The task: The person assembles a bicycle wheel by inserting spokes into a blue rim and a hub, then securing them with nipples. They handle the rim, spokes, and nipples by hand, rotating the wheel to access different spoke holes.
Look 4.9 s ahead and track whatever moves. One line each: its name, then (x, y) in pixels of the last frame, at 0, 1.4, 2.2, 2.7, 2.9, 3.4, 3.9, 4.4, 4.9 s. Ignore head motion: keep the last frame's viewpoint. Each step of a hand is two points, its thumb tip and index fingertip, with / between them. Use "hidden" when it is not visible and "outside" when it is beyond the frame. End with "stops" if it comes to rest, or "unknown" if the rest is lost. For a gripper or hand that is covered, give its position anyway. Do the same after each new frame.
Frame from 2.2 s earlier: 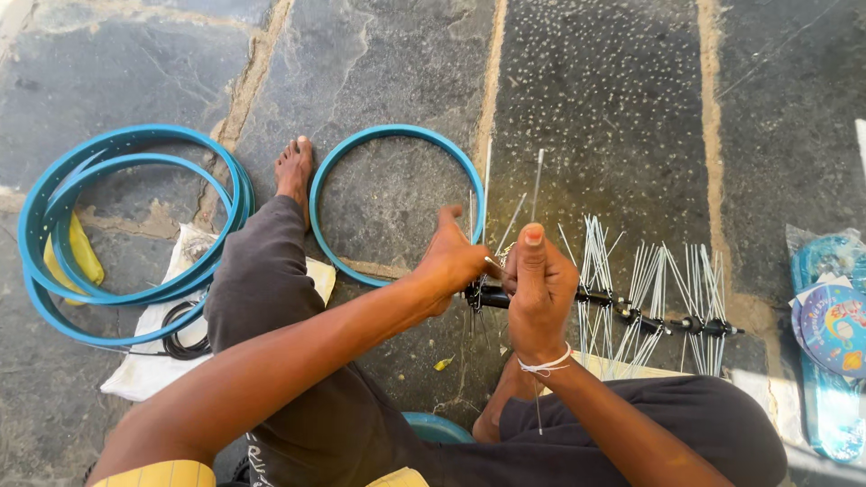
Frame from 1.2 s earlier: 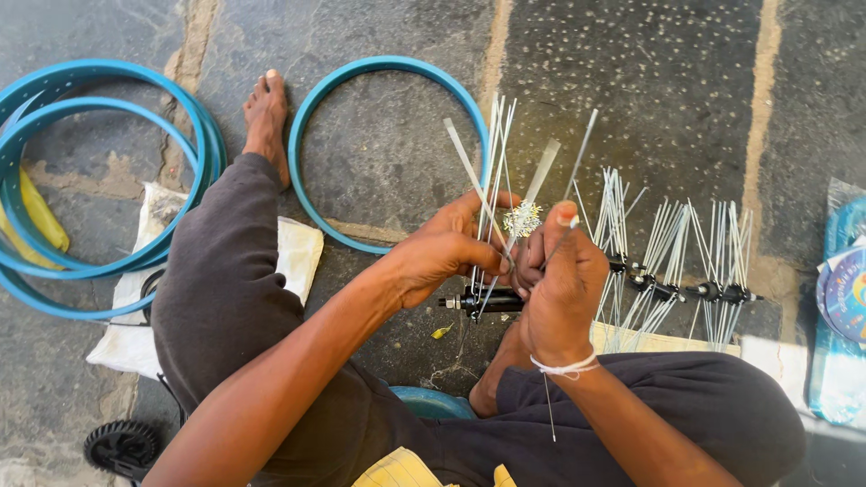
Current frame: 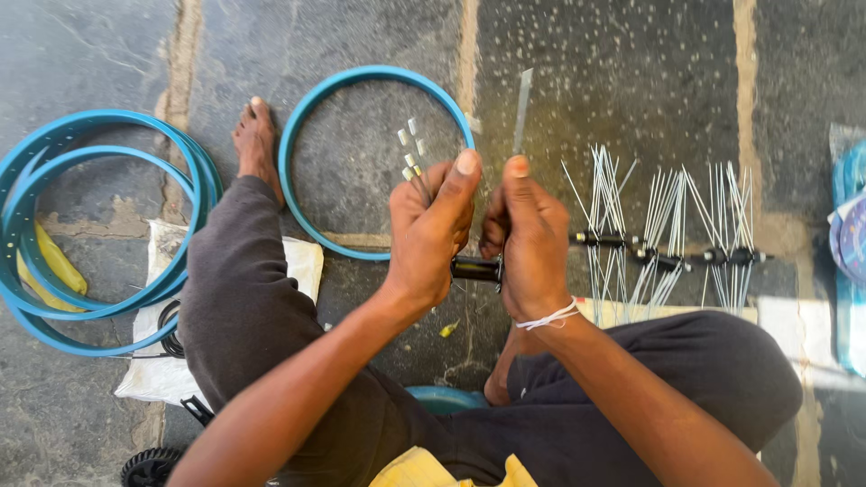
black hub with spokes: (475, 269) (378, 240) (427, 247) (426, 255) (428, 255) (399, 223) (406, 208) (401, 230) (418, 233)
left hand: (461, 160)/(458, 210) (338, 125)/(384, 137) (392, 148)/(405, 212) (319, 132)/(373, 200) (439, 153)/(447, 139) (340, 104)/(393, 141) (299, 104)/(360, 138) (383, 127)/(426, 152) (379, 141)/(420, 168)
right hand: (525, 166)/(499, 216) (437, 296)/(403, 305) (448, 261)/(463, 218) (503, 225)/(484, 206) (496, 211)/(475, 192) (490, 243)/(483, 234) (421, 226)/(439, 239) (434, 248)/(463, 194) (424, 250)/(433, 196)

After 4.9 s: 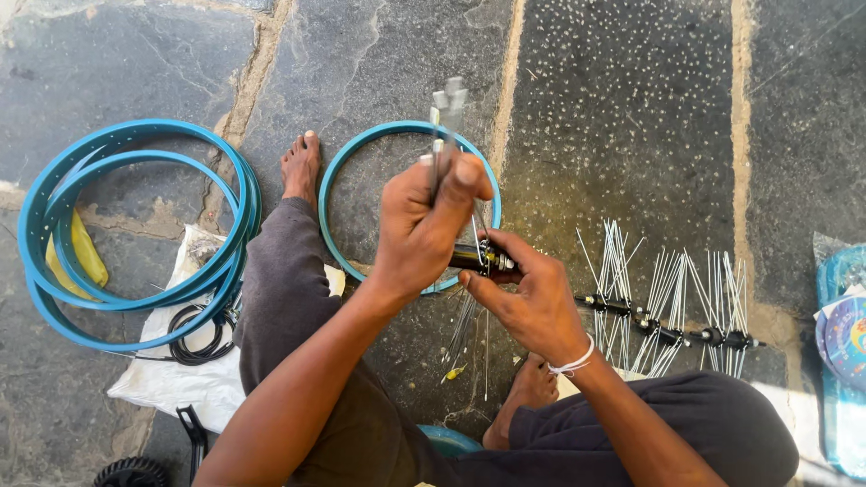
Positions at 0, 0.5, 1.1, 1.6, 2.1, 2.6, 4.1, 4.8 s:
black hub with spokes: (465, 257) (461, 227) (453, 238) (478, 283) (478, 281) (473, 282) (463, 288) (465, 288)
left hand: (465, 169)/(484, 200) (423, 141)/(448, 166) (468, 161)/(472, 169) (471, 160)/(493, 186) (476, 160)/(476, 223) (486, 169)/(480, 231) stops
right hand: (462, 277)/(475, 233) (458, 257)/(476, 253) (475, 296)/(468, 286) (515, 254)/(491, 270) (503, 269)/(483, 287) (505, 246)/(483, 269) (506, 252)/(478, 272) (501, 257)/(477, 278)

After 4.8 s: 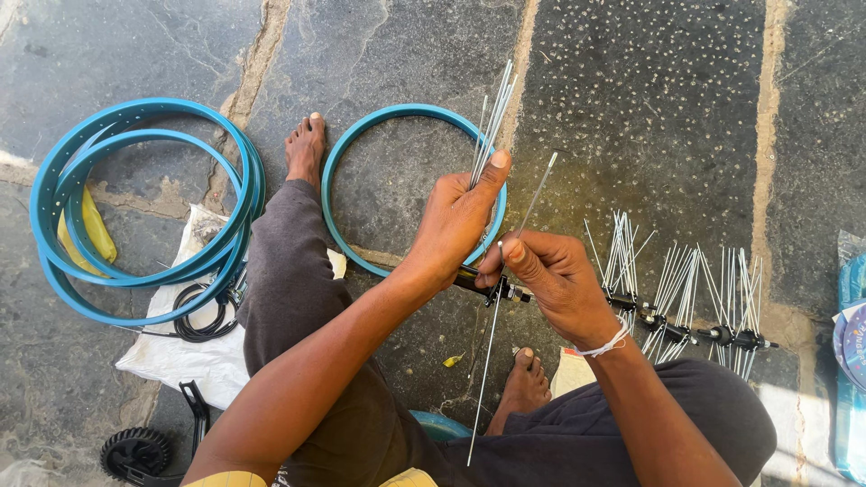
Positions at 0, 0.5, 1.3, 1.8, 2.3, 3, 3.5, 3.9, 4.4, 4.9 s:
blue wheel rim: (414, 192) (414, 192) (414, 192) (414, 192) (414, 192) (414, 192) (414, 192) (406, 137) (378, 212) (406, 237)
black hub with spokes: (472, 280) (473, 280) (472, 282) (473, 283) (473, 283) (473, 275) (566, 288) (585, 310) (488, 293) (479, 303)
left hand: (497, 159)/(488, 219) (498, 160)/(489, 221) (493, 165)/(484, 223) (498, 161)/(484, 221) (494, 163)/(486, 221) (494, 157)/(477, 208) (376, 256)/(342, 271) (361, 158)/(319, 138) (435, 219)/(406, 214) (455, 240)/(437, 210)
right hand: (511, 249)/(486, 270) (508, 253)/(484, 273) (510, 249)/(483, 269) (510, 251)/(484, 274) (511, 250)/(483, 271) (520, 237)/(494, 272) (644, 229)/(612, 270) (656, 240)/(629, 272) (501, 217)/(499, 257) (479, 219)/(477, 260)

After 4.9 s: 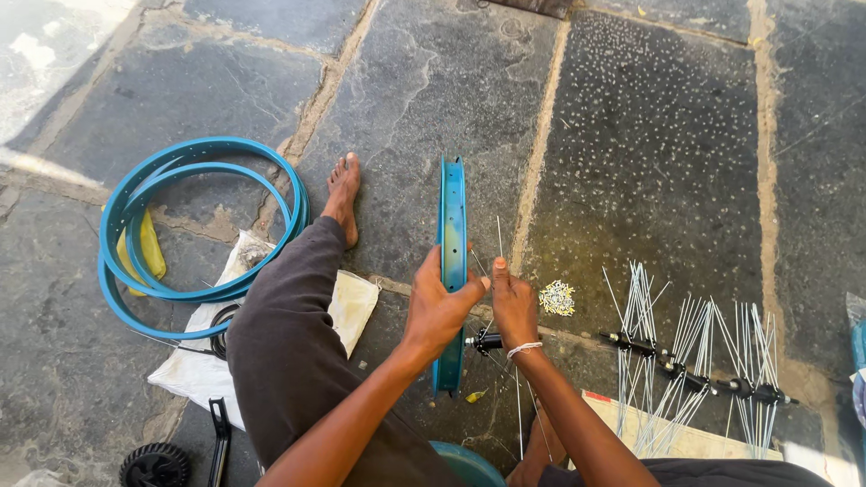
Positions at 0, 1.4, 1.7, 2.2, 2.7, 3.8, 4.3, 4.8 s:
blue wheel rim: (451, 275) (473, 280) (472, 280) (482, 275) (483, 277) (479, 277) (475, 289) (481, 295)
black hub with spokes: (497, 342) (489, 315) (488, 303) (490, 304) hidden (462, 281) (448, 289) (451, 292)
left hand: (485, 281)/(467, 252) (492, 291)/(495, 287) (492, 297)/(503, 294) (501, 297)/(511, 291) (508, 290)/(517, 286) (505, 295)/(509, 298) (509, 295)/(516, 291) (521, 306)/(526, 306)
right hand: (500, 263)/(495, 301) (515, 262)/(476, 276) (539, 250)/(503, 273) (558, 319)/(569, 314) (560, 321)/(569, 322) (575, 312)/(577, 315) (570, 315)/(580, 321) (551, 221)/(543, 215)

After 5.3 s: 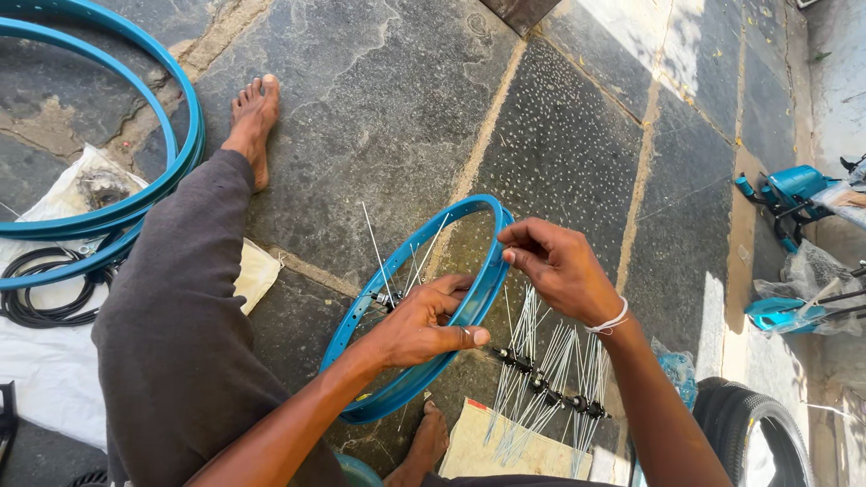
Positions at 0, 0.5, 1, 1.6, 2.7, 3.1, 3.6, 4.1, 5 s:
blue wheel rim: (418, 308) (420, 308) (426, 310) (432, 304) (441, 280) (438, 285) (431, 292) stops
small metal spoke nipple: (507, 246) (515, 255) (522, 264) hidden (496, 217) (504, 221) (510, 228) (507, 234) (499, 229)
left hand: (481, 342)/(474, 334) (484, 345)/(478, 335) (493, 355)/(485, 342) (494, 351)/(488, 337) (493, 308)/(481, 306) (506, 309)/(490, 308) (506, 317)/(495, 307) (499, 316)/(484, 311) (480, 301)/(486, 285)
right hand: (503, 252)/(501, 243) (495, 242)/(506, 243) (509, 246)/(528, 258) (511, 249)/(526, 261) (476, 339)/(482, 333) (525, 273)/(525, 262) (504, 308)/(498, 292) (485, 330)/(494, 302) (483, 324)/(481, 304)

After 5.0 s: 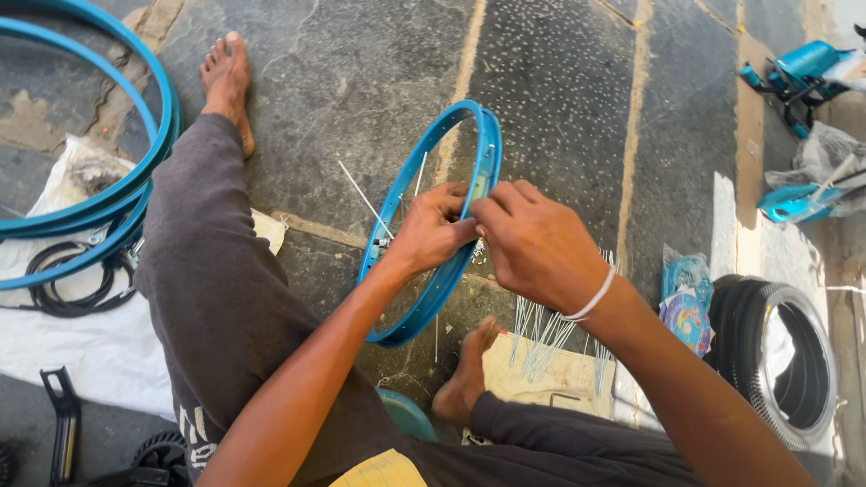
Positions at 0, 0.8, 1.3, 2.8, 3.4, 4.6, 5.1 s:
blue wheel rim: (430, 225) (424, 230) (412, 221) (421, 198) (431, 217) (401, 208) (413, 210)
black hub with spokes: (401, 249) (396, 268) (376, 227) (406, 204) (415, 218) (405, 213) (395, 205)
small metal spoke nipple: (489, 149) hidden hidden (445, 101) (468, 128) (428, 99) (445, 99)
small metal spoke nipple: hidden hidden hidden (406, 151) (433, 171) (401, 148) (427, 152)
left hand: (484, 222)/(487, 207) (441, 226)/(431, 222) (406, 205)/(382, 184) (414, 264)/(395, 226) (431, 271)/(413, 242) (413, 260)/(395, 242) (436, 256)/(415, 234)
right hand: (485, 236)/(479, 217) (408, 289)/(411, 273) (381, 281)/(379, 277) (410, 244)/(394, 235) (395, 244)/(381, 244) (463, 281)/(472, 277) (462, 276)/(472, 281)

